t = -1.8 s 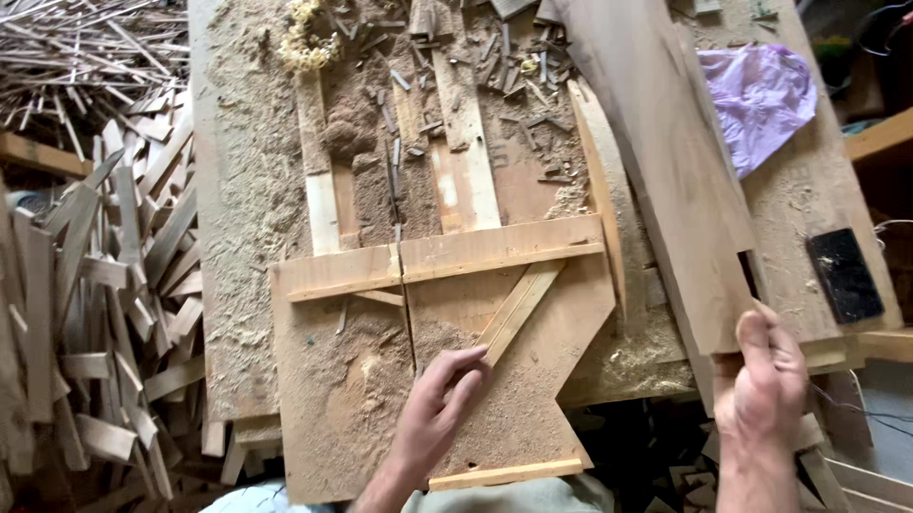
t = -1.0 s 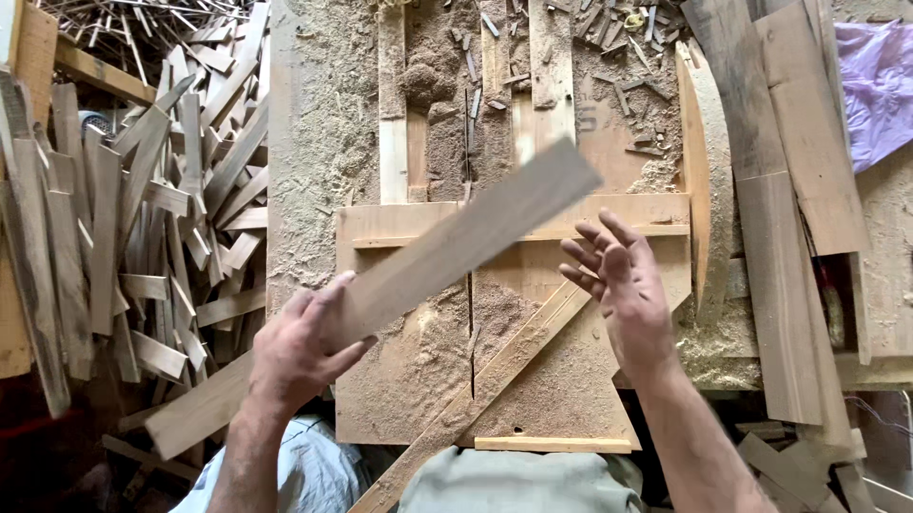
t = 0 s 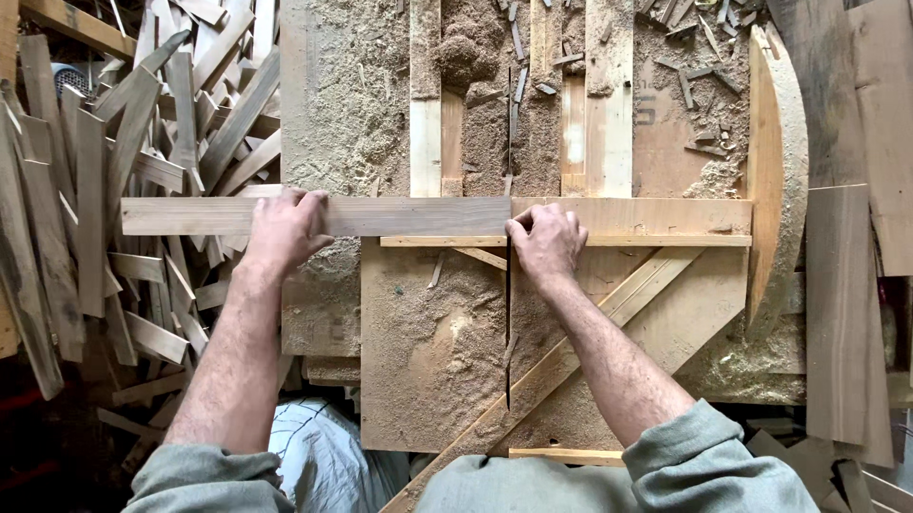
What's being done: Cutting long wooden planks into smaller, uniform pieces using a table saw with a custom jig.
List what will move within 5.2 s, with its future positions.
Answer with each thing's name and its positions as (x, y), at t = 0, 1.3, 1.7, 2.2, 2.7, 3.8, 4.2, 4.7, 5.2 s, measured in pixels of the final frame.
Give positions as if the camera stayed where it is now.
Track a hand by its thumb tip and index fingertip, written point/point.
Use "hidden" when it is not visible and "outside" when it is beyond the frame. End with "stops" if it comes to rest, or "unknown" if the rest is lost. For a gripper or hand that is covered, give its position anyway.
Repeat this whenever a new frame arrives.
wooden crosscut sled jig: (542, 321) (544, 226) (544, 307) (539, 321) (539, 321) (539, 269) (538, 232) (534, 316) (534, 316)
pale wooden plank: (317, 217) (319, 126) (319, 200) (319, 215) (400, 215) (432, 162) (433, 123) (393, 211) (480, 211)
short pale wood piece: hidden hidden hidden hidden hidden hidden hidden (517, 320) (477, 405)
left hand: (328, 243)/(325, 196) (462, 176)/(477, 125) (462, 247)/(481, 195) (470, 260)/(478, 211) (568, 245)/(577, 209) (445, 205)/(458, 158) (444, 162)/(460, 117) (473, 240)/(480, 211) (567, 233)/(571, 211)
right hand: (508, 227)/(517, 227) (584, 159)/(590, 146) (577, 225)/(577, 224) (564, 211)/(559, 186) (694, 300)/(691, 275) (567, 188)/(566, 141) (568, 153)/(567, 105) (543, 315)/(544, 307) (615, 295)/(619, 278)

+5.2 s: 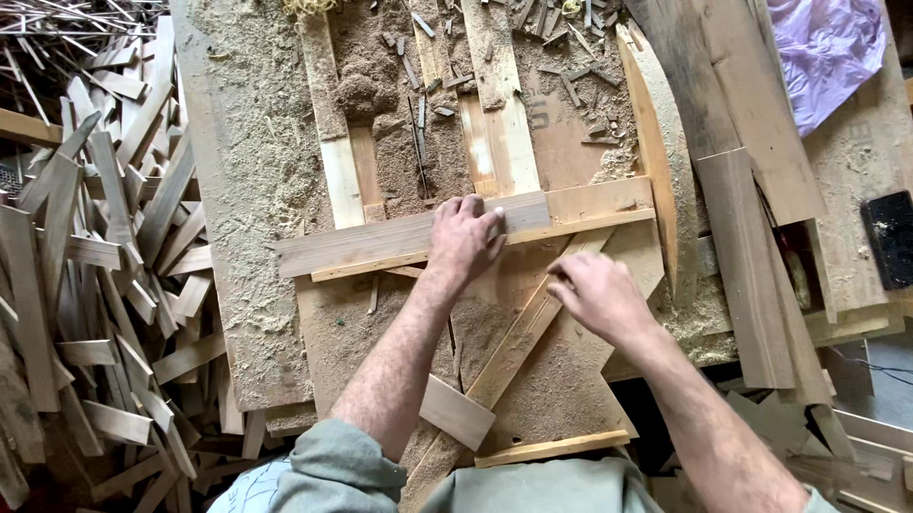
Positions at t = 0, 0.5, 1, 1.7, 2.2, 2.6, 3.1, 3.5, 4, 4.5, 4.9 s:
wooden crosscut sled jig: (485, 328) (485, 328) (476, 253) (485, 338) (485, 338) (485, 338) (485, 338) (485, 338) (485, 312) (471, 240) (484, 348)
pale wooden plank: (414, 235) (412, 231) (392, 153) (358, 257) (365, 261) (372, 255) (462, 240) (481, 235) (454, 213) (443, 137) (489, 217)
small wood offcut: hidden hidden hidden hidden hidden hidden hidden hidden hidden (400, 150) (415, 235)
left hand: (500, 241)/(499, 220) (404, 281)/(392, 231) (373, 201)/(374, 161) (414, 267)/(413, 246) (429, 257)/(430, 243) (401, 247)/(394, 221) (467, 238)/(470, 228) (483, 227)/(485, 218) (416, 270)/(404, 232) (401, 196)/(395, 158) (420, 276)/(409, 245)
right hand: (552, 291)/(553, 275) (489, 242)/(482, 201) (487, 168)/(470, 128) (479, 351)/(485, 336) (553, 354)/(546, 335) (580, 355)/(575, 333) (580, 363)/(573, 342) (506, 273)/(504, 211) (498, 237)/(479, 193) (492, 162)/(472, 123) (504, 215)/(505, 200)

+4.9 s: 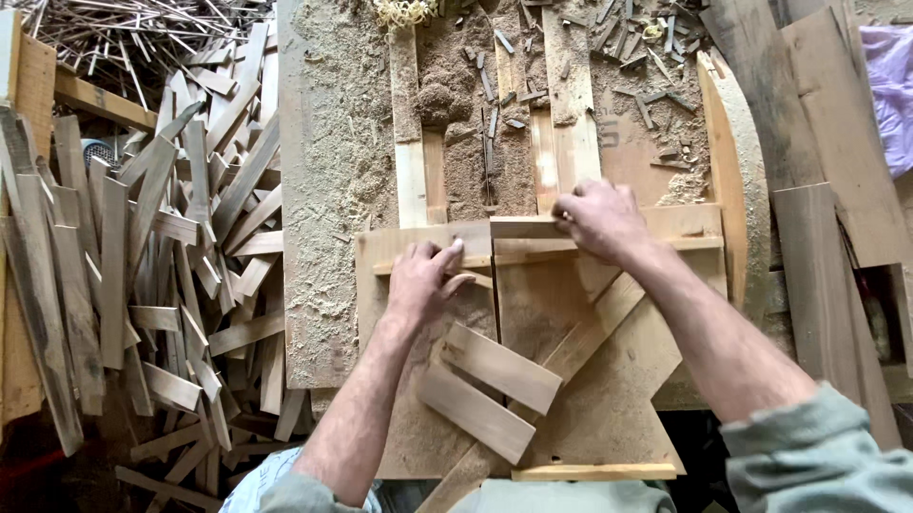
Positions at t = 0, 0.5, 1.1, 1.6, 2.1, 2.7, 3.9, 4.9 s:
pale wooden plank: (542, 228) (522, 423) (524, 424) (525, 439) (525, 439) (504, 419) (511, 405) (511, 405)
gray-brown wooden plank: (816, 292) (816, 292) (804, 287) (805, 277) (540, 322) (374, 261) (378, 262) (378, 243)
small wood offcut: (465, 239) (535, 302) hidden hidden hidden hidden hidden hidden
left hand: (466, 279)/(458, 248) (539, 317)/(495, 265) (553, 397)/(543, 359) (579, 395)/(576, 362) (569, 350)/(551, 279) (398, 286)/(430, 254) (444, 298)/(454, 254) (443, 280)/(453, 232)
right hand: (555, 228)/(557, 214) (534, 325)/(543, 304) (775, 349)/(828, 340) (825, 346)/(847, 349) (490, 378)/(511, 361) (527, 410)/(521, 389) (571, 278)/(574, 265) (565, 254)/(568, 247)

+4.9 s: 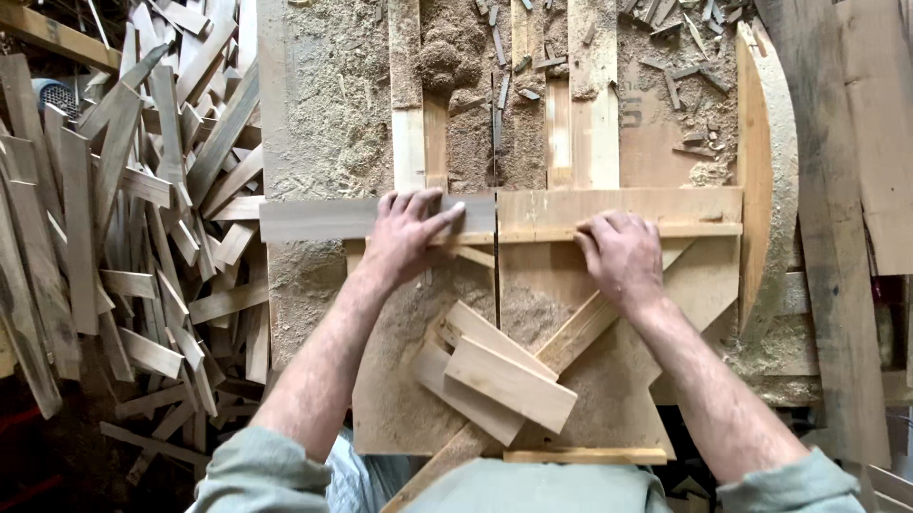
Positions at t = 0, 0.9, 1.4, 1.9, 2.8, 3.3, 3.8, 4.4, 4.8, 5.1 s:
wooden crosscut sled jig: (531, 316) (535, 344) (533, 298) (535, 242) (531, 342) (531, 342) (536, 312) (527, 238) (531, 331) (531, 331)
gray-brown wooden plank: (377, 218) (494, 242) (496, 195) (495, 128) (550, 225) (556, 226) (557, 195) (547, 123) (556, 198) (520, 338)
short gray-brown wood piece: hidden hidden hidden hidden (513, 393) (513, 393) (520, 358) (512, 287) (528, 374) (509, 378)
left hand: (446, 261)/(460, 211) (565, 252)/(574, 237) (437, 235)/(441, 192) (437, 170)/(441, 129) (545, 248)/(545, 234) (471, 302)/(467, 273) (502, 350)/(494, 313) (500, 265)/(491, 238) (504, 348)/(496, 314) (451, 405)/(430, 397)
right hand: (578, 239)/(581, 232) (580, 282)/(574, 206) (564, 218)/(563, 178) (569, 158)/(565, 112) (589, 361)/(588, 346) (560, 257)/(557, 217) (569, 221)/(558, 183) (558, 158)/(550, 114) (565, 199)/(568, 178) (528, 324)/(533, 319)

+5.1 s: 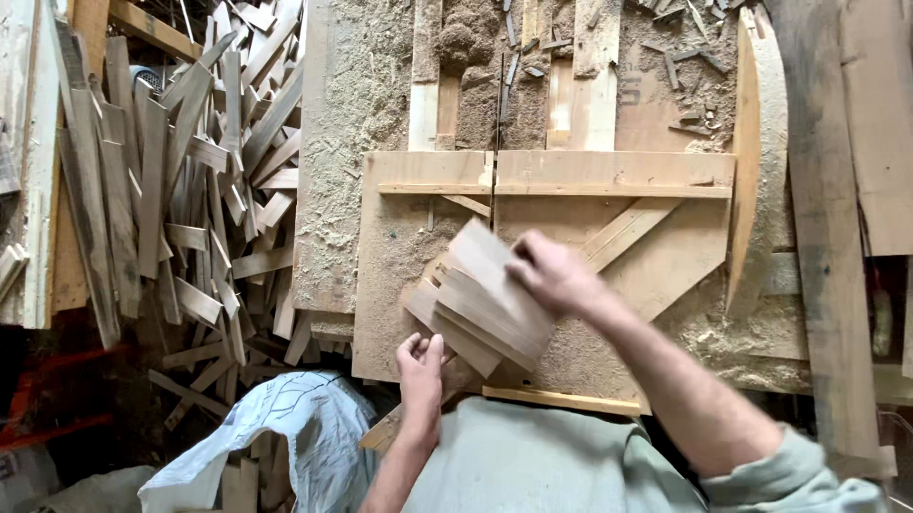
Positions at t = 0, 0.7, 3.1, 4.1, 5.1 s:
pale wooden plank: (485, 342) (456, 413) hidden hidden hidden
gray-brown wooden plank: (499, 278) (486, 389) hidden hidden hidden
long grained wooden plank: (827, 200) (827, 200) (827, 200) (280, 196) (295, 173)
short pale wood piece: (454, 335) (428, 407) hidden hidden hidden
short gray-brown wood piece: (485, 313) (466, 407) hidden hidden hidden
left hand: (433, 338)/(419, 334) (416, 378)/(425, 352) (334, 356)/(339, 344) (327, 229)/(338, 202) (323, 181)/(315, 190)
right hand: (506, 263)/(514, 264) (476, 399)/(494, 371) (869, 454)/(857, 455) (594, 378)/(592, 346) (488, 215)/(486, 182)

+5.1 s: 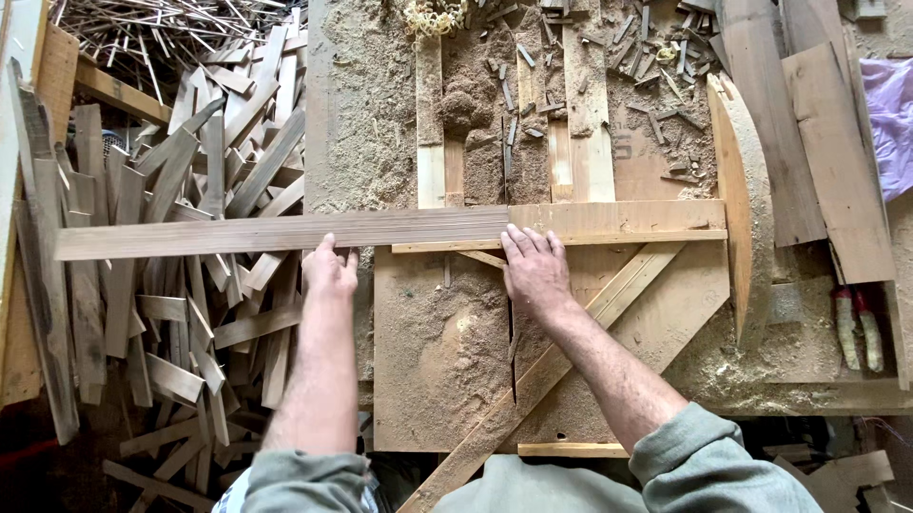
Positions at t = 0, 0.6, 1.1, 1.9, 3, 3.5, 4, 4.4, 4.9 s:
wooden crosscut sled jig: (542, 325) (542, 325) (545, 282) (549, 365) (539, 353) (539, 353) (539, 353) (539, 323) (541, 260)
long grained wooden plank: (285, 234) (292, 241) (292, 212) (295, 266) (319, 264) (365, 260) (380, 259) (375, 239) (378, 181)
left hand: (331, 243)/(319, 252) (458, 266)/(475, 232) (456, 225)/(476, 191) (461, 301)/(480, 267) (503, 284)/(510, 257) (577, 272)/(571, 257) (541, 289)/(548, 254) (448, 266)/(463, 225) (451, 201)/(463, 166)
right hand: (508, 268)/(504, 238) (553, 258)/(555, 238) (571, 214)/(577, 205) (528, 269)/(523, 268) (765, 418)/(769, 402) (722, 391)/(722, 374) (568, 282)/(562, 226) (569, 251)/(558, 212) (570, 184)/(560, 151)

